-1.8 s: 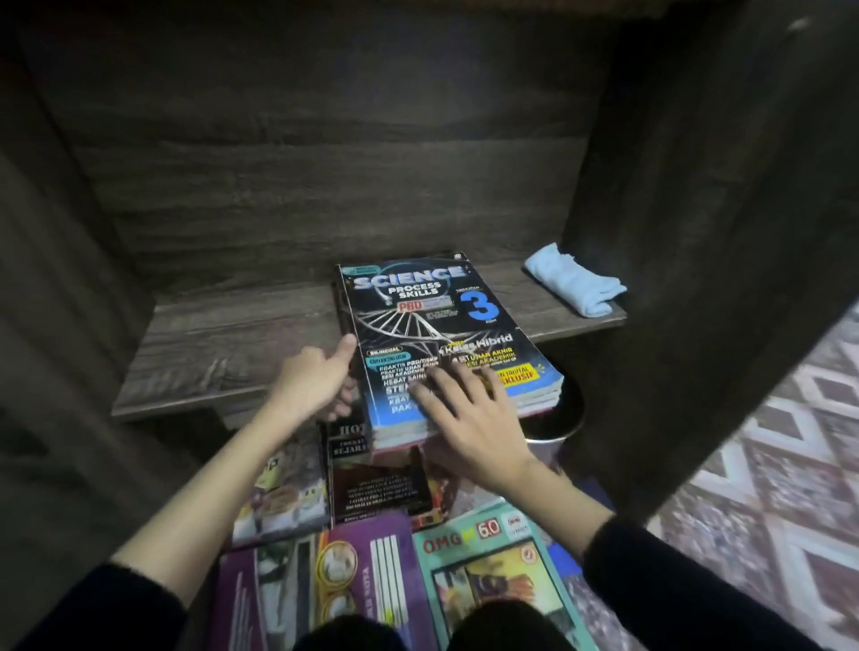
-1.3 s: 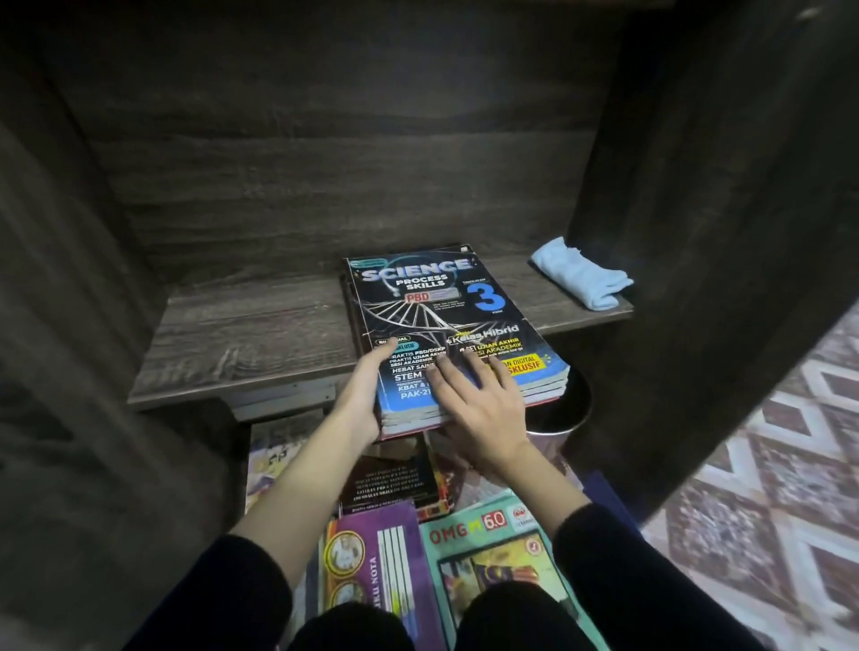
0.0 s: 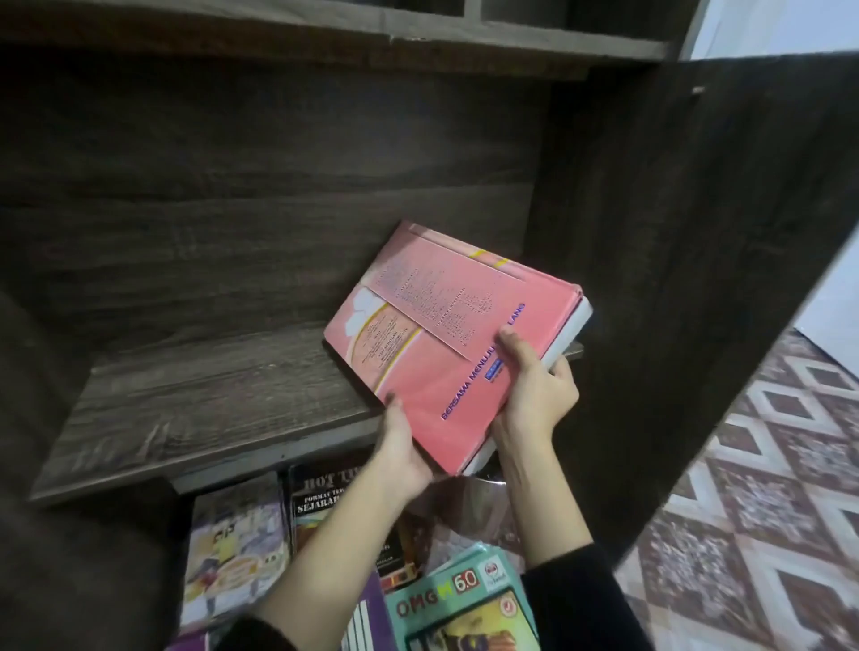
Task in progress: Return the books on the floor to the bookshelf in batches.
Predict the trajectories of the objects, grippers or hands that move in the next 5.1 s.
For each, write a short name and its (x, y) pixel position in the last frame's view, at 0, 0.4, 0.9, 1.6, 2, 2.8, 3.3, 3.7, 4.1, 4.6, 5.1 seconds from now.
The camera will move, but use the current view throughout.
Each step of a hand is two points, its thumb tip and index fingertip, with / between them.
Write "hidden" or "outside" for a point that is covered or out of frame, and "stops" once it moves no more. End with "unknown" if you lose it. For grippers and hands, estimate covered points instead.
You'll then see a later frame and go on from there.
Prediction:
pink book: (450, 342) (449, 370) (438, 368) (437, 368) (429, 369) (432, 367) (397, 353) (292, 316) (88, 295) outside outside
left hand: (398, 393)/(436, 405) (399, 385)/(408, 411) (381, 371)/(380, 404) (392, 394)/(372, 405) (394, 405)/(390, 413) (373, 412)/(379, 409) (296, 397)/(310, 398) (184, 412)/(198, 399) outside outside outside
right hand: (494, 333)/(510, 337) (504, 379)/(515, 391) (484, 385)/(498, 412) (483, 386)/(555, 426) (477, 380)/(544, 371) (470, 390)/(516, 362) (445, 378)/(445, 366) (322, 381)/(361, 352) (109, 440)/(138, 401) (23, 515)/(6, 454) (63, 482)/(58, 383)

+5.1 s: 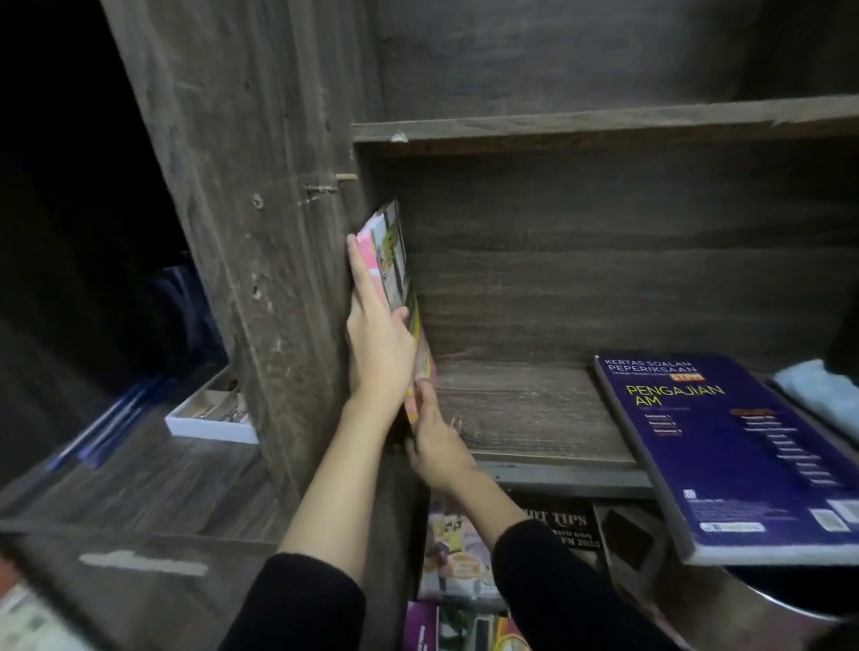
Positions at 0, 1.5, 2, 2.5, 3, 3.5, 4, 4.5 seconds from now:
pink book: (405, 311) (408, 313) (413, 329) stops
dark purple Pengajian Am book: (725, 446) (725, 446) (725, 446) (727, 451) (718, 453) (709, 457) (708, 455) (683, 434)
left hand: (397, 308)/(342, 235) (396, 350)/(375, 280) (580, 377)/(556, 358) (669, 445)/(620, 440) (648, 451)/(627, 459) (631, 455)/(614, 457) (612, 450)/(602, 458) (587, 452)/(602, 460)
right hand: (414, 440)/(422, 371) (428, 455)/(420, 389) (684, 396)/(671, 383) (790, 434)/(844, 447) (758, 447)/(818, 459) (733, 444)/(817, 467) (743, 450)/(758, 460) (737, 439)/(740, 402)

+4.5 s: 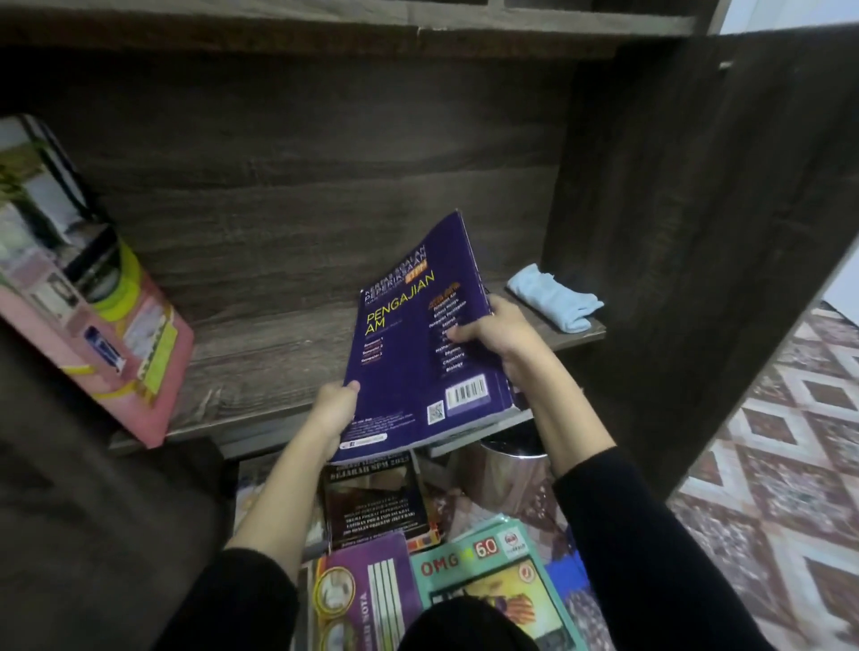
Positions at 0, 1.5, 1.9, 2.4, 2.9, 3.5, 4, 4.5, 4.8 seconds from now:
dark purple Pengajian Am book: (419, 349) (53, 264) (86, 267) (93, 286) (93, 286) (94, 284) (145, 328) stops
black Modul SPM book: (490, 427) (490, 427) (490, 427) (490, 427) (490, 427) (490, 427) (490, 427) (453, 353) (456, 355)
left hand: (354, 387)/(371, 390) (41, 263)/outside (43, 234)/outside (34, 250)/outside (23, 249)/outside (32, 258)/outside (193, 287)/(139, 243) (405, 353)/(381, 359) (433, 356)/(397, 364)
right hand: (450, 343)/(453, 310) (161, 395)/(143, 324) (135, 379)/(128, 308) (159, 446)/(156, 348) (160, 438)/(156, 345) (163, 439)/(164, 364) (337, 340)/(324, 324) (500, 337)/(526, 326) (503, 343)/(535, 341)

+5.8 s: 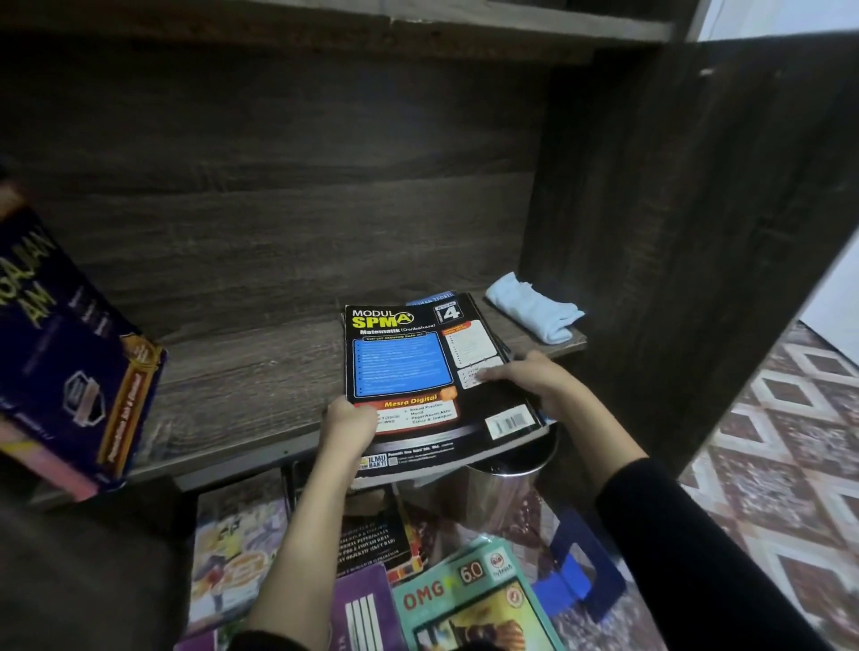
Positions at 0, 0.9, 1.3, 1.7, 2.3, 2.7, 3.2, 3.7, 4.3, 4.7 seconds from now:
black Modul SPM book: (432, 380) (379, 305) (230, 259) (64, 284) outside outside (25, 322) (30, 316) (27, 316) (28, 305)
left hand: (367, 414)/(378, 407) (295, 340)/(285, 336) (150, 53)/(113, 77) outside outside outside outside outside outside (43, 287)/outside
right hand: (477, 379)/(496, 370) (414, 334)/(403, 271) (254, 334)/(265, 230) (155, 428)/(110, 313) (92, 447)/(65, 364) (87, 512)/(74, 407) (83, 507)/(103, 407) (89, 487)/(129, 420) (88, 489)/(128, 419) (237, 402)/(232, 358)

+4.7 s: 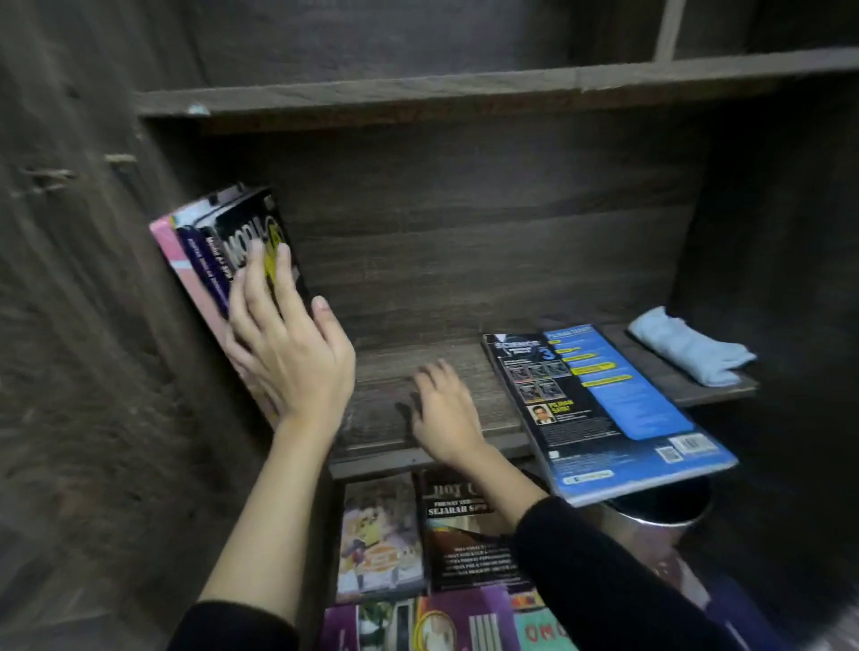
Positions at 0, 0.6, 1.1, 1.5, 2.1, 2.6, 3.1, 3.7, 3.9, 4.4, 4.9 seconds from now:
black and blue Science Process Skills book: (595, 403) (587, 405) (585, 407) (588, 411) (566, 312) (459, 279) (324, 328) (290, 320) (294, 327) (297, 329) (300, 321)
left hand: (323, 303)/(281, 252) (543, 404)/(514, 418) (547, 424)/(504, 420) (532, 431)/(519, 433) (513, 335)/(482, 316) (464, 188)/(401, 127) (306, 258)/(248, 179) (280, 304)/(204, 240) (272, 306)/(191, 228) (274, 295)/(200, 231) (270, 289)/(201, 232)
right hand: (410, 404)/(407, 367) (646, 391)/(671, 385) (642, 420)/(656, 432) (647, 435)/(643, 428) (623, 351)/(629, 316) (501, 363)/(505, 289) (360, 413)/(355, 348) (318, 429)/(314, 374) (314, 458)/(320, 386) (327, 465)/(329, 395) (331, 451)/(340, 403)

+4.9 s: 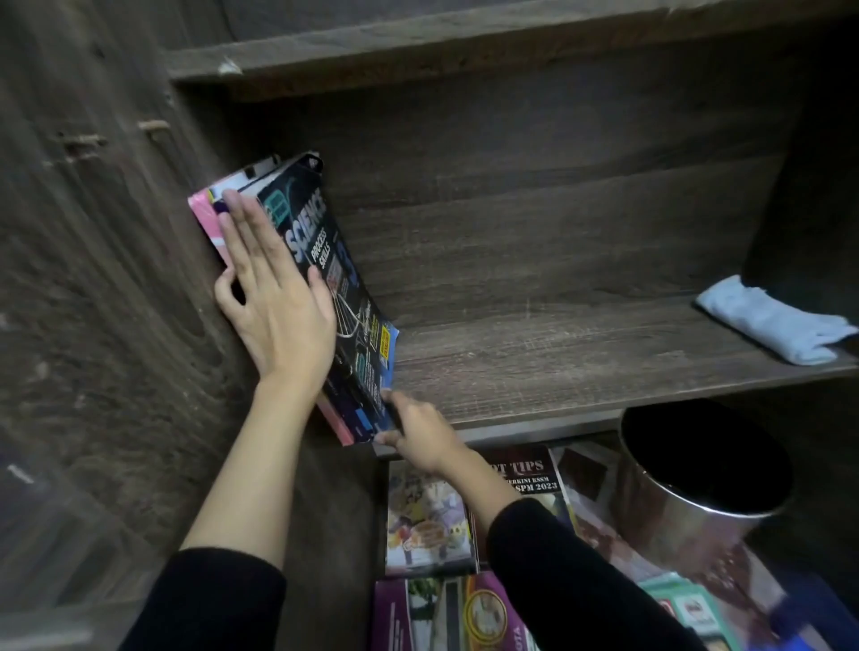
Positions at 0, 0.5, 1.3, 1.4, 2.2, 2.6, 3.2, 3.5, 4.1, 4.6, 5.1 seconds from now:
black and blue Science Process Skills book: (338, 302) (338, 304) (386, 355) stops
purple Buku Nota notebooks: (454, 613) (454, 613) (454, 613) (454, 613) outside outside outside outside (500, 560) (603, 489) (822, 333)
left hand: (307, 268)/(235, 209) (307, 266)/(240, 205) (449, 290)/(448, 252) (498, 322)/(504, 299) (519, 596)/(510, 545) (519, 608)/(513, 557) (514, 632)/(508, 599) (484, 640)/(472, 611) (517, 549)/(494, 513) (604, 454)/(557, 407) (690, 292)/(662, 261)
right hand: (374, 435)/(381, 386) (372, 435)/(381, 383) (529, 384)/(522, 350) (570, 395)/(561, 365) (536, 586)/(558, 603) (529, 596)/(551, 595) (539, 628)/(534, 600) (535, 619)/(532, 595) (585, 531)/(577, 501) (733, 520)/(693, 448) (835, 350)/(853, 313)

